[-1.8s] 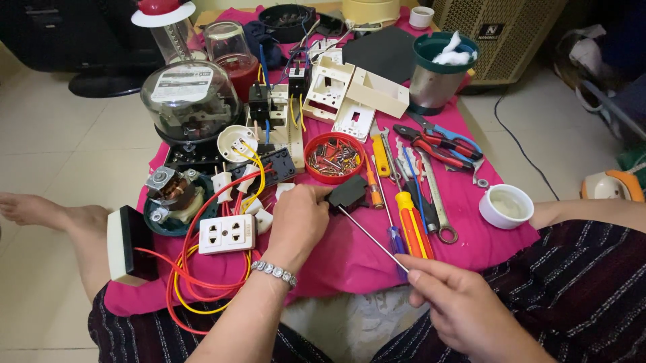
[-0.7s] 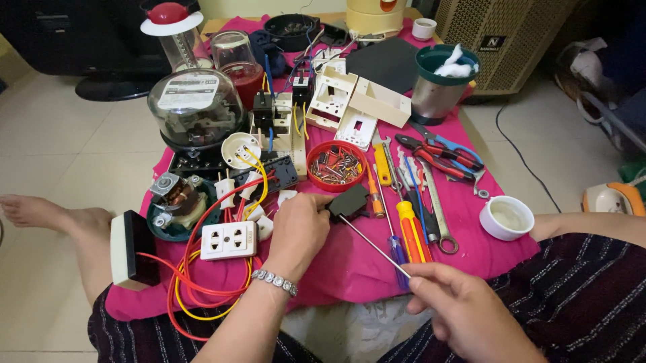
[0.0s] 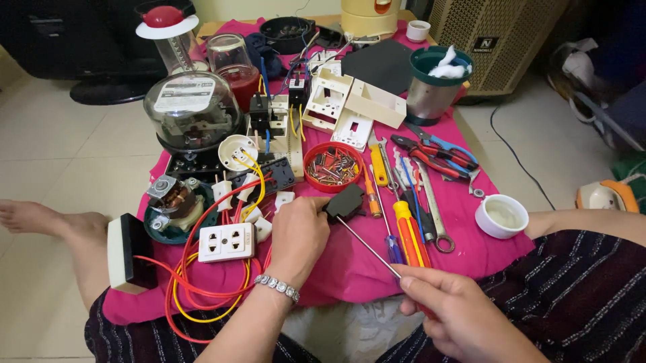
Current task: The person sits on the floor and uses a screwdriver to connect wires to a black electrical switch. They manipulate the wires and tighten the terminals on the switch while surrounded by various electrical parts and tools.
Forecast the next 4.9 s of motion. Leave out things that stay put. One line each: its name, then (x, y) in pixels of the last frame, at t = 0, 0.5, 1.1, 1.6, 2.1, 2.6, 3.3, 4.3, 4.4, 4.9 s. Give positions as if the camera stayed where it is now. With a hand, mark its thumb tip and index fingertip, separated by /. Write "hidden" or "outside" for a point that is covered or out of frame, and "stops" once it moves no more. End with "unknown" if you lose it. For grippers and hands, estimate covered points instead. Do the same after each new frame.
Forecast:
long screwdriver with red handle: (391, 269) (390, 269) (392, 269) (394, 266) (409, 239) (435, 185) (429, 178) (371, 168) (359, 172) (338, 180)
left hand: (318, 217)/(330, 201) (319, 215)/(332, 199) (324, 214)/(333, 203) (322, 215)/(331, 203) (314, 212)/(327, 202) (329, 214)/(334, 205) (308, 202)/(318, 191) (310, 228)/(317, 226) (303, 228)/(313, 228) (296, 230)/(305, 233)
right hand: (410, 284)/(391, 273) (410, 282)/(387, 270) (411, 283)/(389, 271) (415, 274)/(389, 265) (429, 259)/(407, 262) (424, 221)/(433, 213) (425, 211)/(433, 201) (362, 207)/(368, 194) (363, 214)/(358, 189) (355, 219)/(350, 193)

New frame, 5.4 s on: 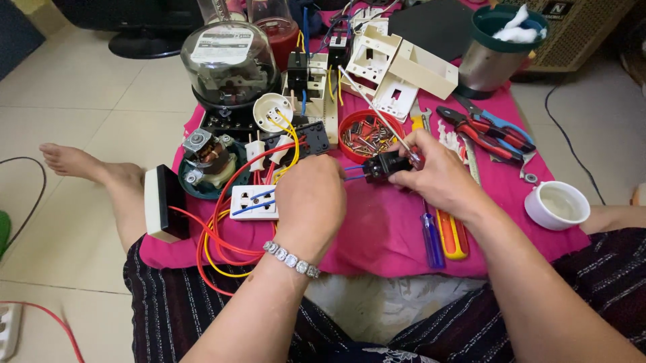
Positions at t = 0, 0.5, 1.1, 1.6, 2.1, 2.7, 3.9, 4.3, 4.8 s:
long screwdriver with red handle: (392, 129) (405, 117) (405, 115) (420, 101) (402, 116) (390, 115) (379, 120) stops
black electrical switch with blue wires: (387, 166) (392, 157) (392, 156) (397, 140) (384, 150) (380, 152) (375, 158) stops
left hand: (330, 182)/(338, 185) (335, 163)/(344, 165) (353, 158)/(362, 159) (379, 158)/(371, 158) (350, 147)/(363, 161) (351, 154)/(360, 162) (350, 149)/(360, 152) (350, 156)/(358, 161) (350, 160)/(361, 165)
right hand: (390, 183)/(395, 155) (400, 175)/(414, 150) (397, 176)/(412, 151) (401, 159)/(418, 138) (392, 170)/(405, 148) (387, 170)/(399, 148) (385, 176)/(392, 154) stops

